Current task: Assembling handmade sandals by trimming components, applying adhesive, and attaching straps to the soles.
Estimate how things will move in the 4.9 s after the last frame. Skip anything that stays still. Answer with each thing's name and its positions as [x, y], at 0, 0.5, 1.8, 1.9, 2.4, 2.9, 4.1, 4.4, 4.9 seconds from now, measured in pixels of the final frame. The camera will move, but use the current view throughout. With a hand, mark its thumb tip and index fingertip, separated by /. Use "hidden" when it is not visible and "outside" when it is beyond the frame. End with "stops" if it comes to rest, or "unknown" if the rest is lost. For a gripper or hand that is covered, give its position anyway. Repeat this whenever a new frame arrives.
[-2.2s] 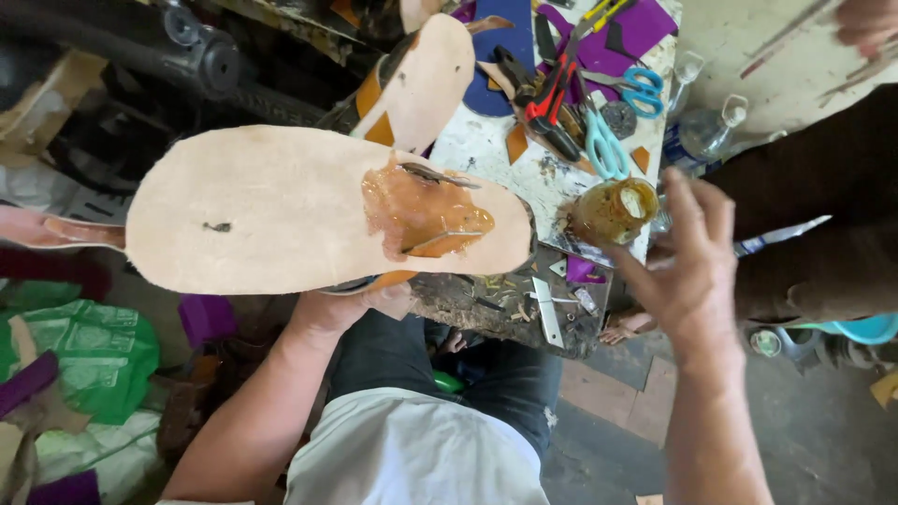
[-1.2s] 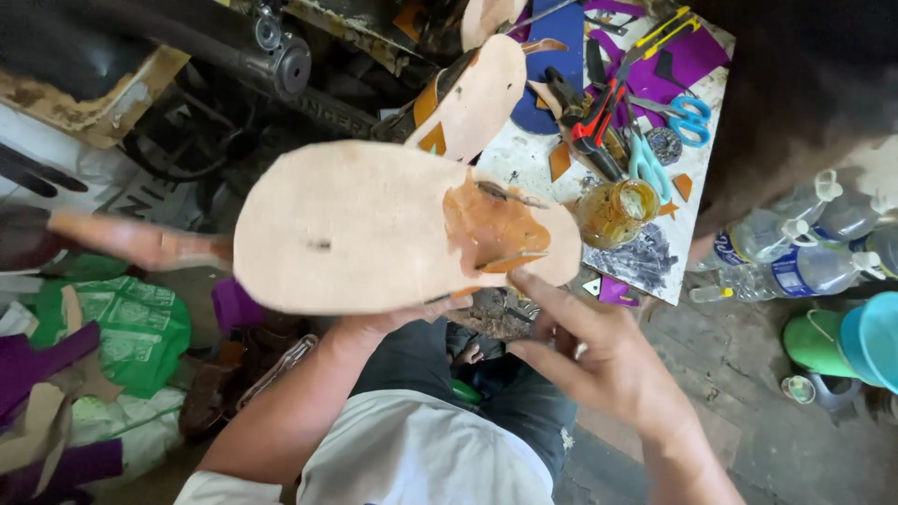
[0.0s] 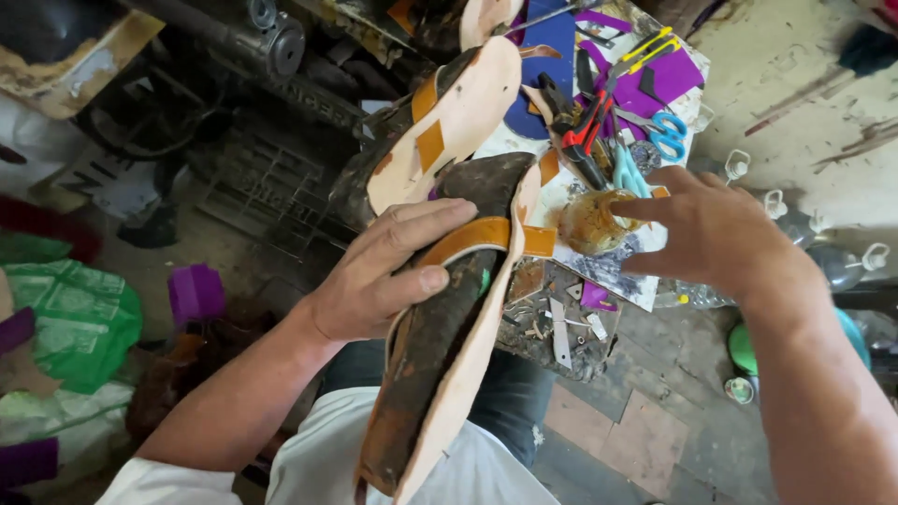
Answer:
sandal with tan straps on a dark shoe last: [456, 311] [460, 300] [490, 327] [489, 328] [486, 332] [489, 332] [502, 325] [503, 331] [481, 323]
left hand: [448, 298]/[447, 272] [453, 297]/[452, 263] [483, 305]/[492, 294] [483, 297]/[494, 293] [479, 306]/[493, 265] [472, 308]/[493, 237] [471, 304]/[476, 285] [483, 309]/[488, 279] [453, 289]/[464, 267]
right hand: [623, 270]/[613, 209] [650, 257]/[651, 223] [565, 354]/[571, 287] [559, 352]/[562, 301] [558, 328]/[565, 299] [580, 310]/[592, 289] [542, 386]/[546, 298] [519, 387]/[551, 274] [514, 367]/[544, 294]

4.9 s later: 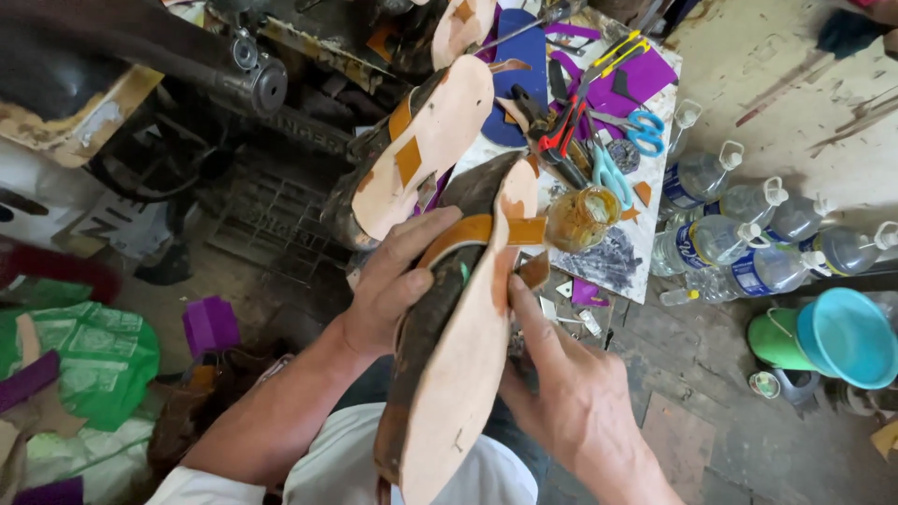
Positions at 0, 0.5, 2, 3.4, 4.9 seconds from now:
sandal with tan straps on a dark shoe last: [456, 320] [439, 325] [385, 255] [423, 242] [428, 240]
left hand: [429, 291]/[435, 269] [407, 272]/[451, 222] [396, 294]/[419, 229] [431, 323]/[439, 230] [409, 281]/[441, 227]
right hand: [501, 364]/[520, 290] [515, 343]/[532, 278] [508, 343]/[515, 232] [592, 340]/[553, 282] [581, 301]/[535, 272]

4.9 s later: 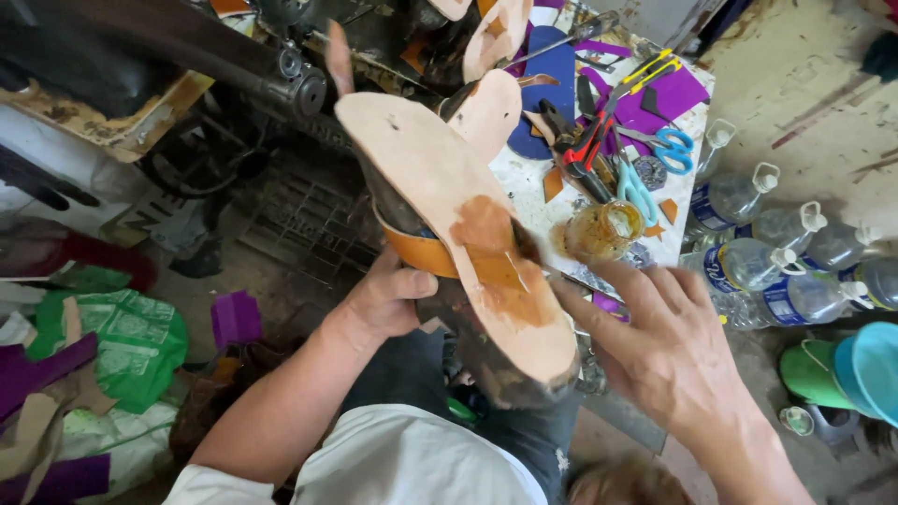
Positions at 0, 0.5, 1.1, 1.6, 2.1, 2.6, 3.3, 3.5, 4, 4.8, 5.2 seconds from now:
sandal with tan straps on a dark shoe last: [456, 245] [447, 343] [463, 354] [383, 236] [405, 236] [430, 241] [712, 31] [664, 73] [655, 97] stops
sandal with tan straps on a dark shoe last: [474, 119] [474, 119] [474, 119] [474, 119] [474, 119] [474, 119] [474, 119] [474, 119] [447, 151] [429, 167] [440, 197]
left hand: [435, 284]/[468, 234] [402, 255]/[455, 233] [475, 320]/[470, 289] [456, 317]/[442, 252] [454, 315]/[436, 253] [445, 310]/[442, 230] [615, 71]/[606, 5] [473, 109]/[456, 56] [484, 132]/[474, 92] [409, 120]/[460, 105] [441, 149]/[476, 107]
right hand: [604, 313]/[559, 282] [561, 389]/[590, 305] [535, 357]/[552, 295] [548, 321]/[563, 256] [561, 354]/[568, 294] [557, 381]/[625, 316] [739, 98]/[790, 82] [703, 100]/[737, 109] [697, 159]/[737, 133] [628, 266]/[620, 232] [659, 252]/[647, 229]

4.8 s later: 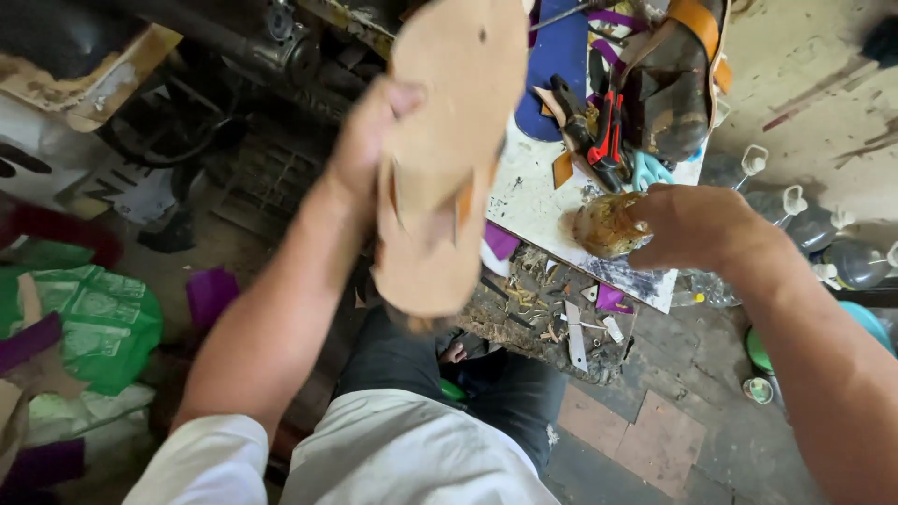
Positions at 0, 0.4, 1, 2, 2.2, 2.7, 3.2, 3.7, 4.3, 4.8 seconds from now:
sandal with tan straps on a dark shoe last: [446, 157] [477, 215] [475, 244] [492, 235] [499, 238] [510, 239] [515, 237] [522, 245] [528, 241] [542, 246]
left hand: [414, 95]/[469, 77] [458, 135]/[495, 85] [482, 133]/[517, 143] [510, 138]/[542, 131] [517, 143]/[544, 131] [524, 143]/[544, 129] [523, 142]/[543, 126] [527, 144]/[549, 129] stops
right hand: [636, 258]/[627, 221] [679, 250]/[666, 225] [565, 343]/[542, 256] [537, 315]/[480, 265] [544, 294]/[492, 217] [549, 328]/[504, 258] [523, 324]/[509, 231] [557, 290]/[509, 213] [528, 327]/[471, 265] [552, 311]/[516, 239]

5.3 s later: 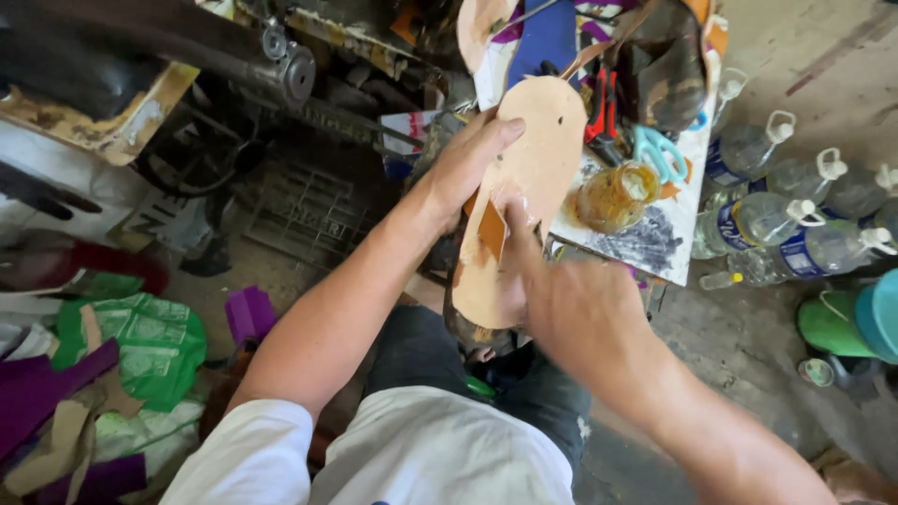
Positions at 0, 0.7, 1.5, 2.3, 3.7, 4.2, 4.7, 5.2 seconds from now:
sandal with tan straps on a dark shoe last: [514, 208] [444, 147] [428, 156] [428, 166] [434, 172] [428, 156] [449, 154] [464, 147]
left hand: [519, 126]/[536, 116] [412, 111]/[381, 51] [433, 179]/[313, 56] [448, 222]/[319, 83] [430, 220]/[325, 83] [406, 172]/[319, 51] [440, 177]/[357, 35] [446, 158]/[372, 23]
right hand: [553, 296]/[512, 223] [646, 242]/[634, 195] [660, 263]/[645, 237] [517, 340]/[528, 225] [549, 319]/[528, 248] [535, 304]/[494, 255] [551, 266]/[500, 219] [580, 294]/[536, 231]

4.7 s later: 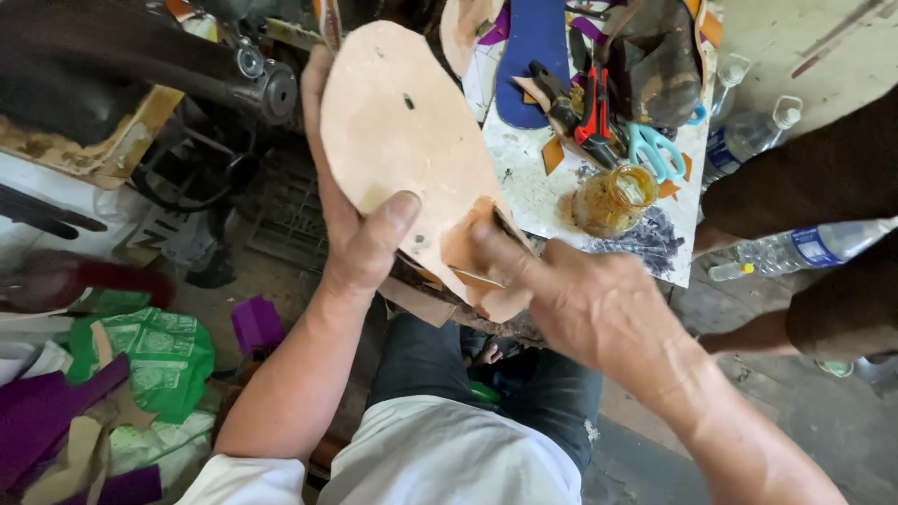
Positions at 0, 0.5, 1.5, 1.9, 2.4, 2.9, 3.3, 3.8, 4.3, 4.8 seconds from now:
sandal with tan straps on a dark shoe last: [418, 175] [433, 166] [438, 153] [485, 216] [490, 233] stops
left hand: [406, 201]/[316, 57] [412, 181]/[331, 44] [421, 144]/[345, 29] [506, 130]/[491, 66] [523, 141]/[499, 87] stops
right hand: [539, 277]/[481, 233] [571, 303]/[522, 241] [551, 328]/[499, 276] [657, 244]/[634, 188] [675, 209]/[652, 176] [596, 315]/[552, 254] [569, 262]/[542, 239] [532, 268]/[527, 234] [542, 274]/[533, 267] [537, 272]/[537, 271]

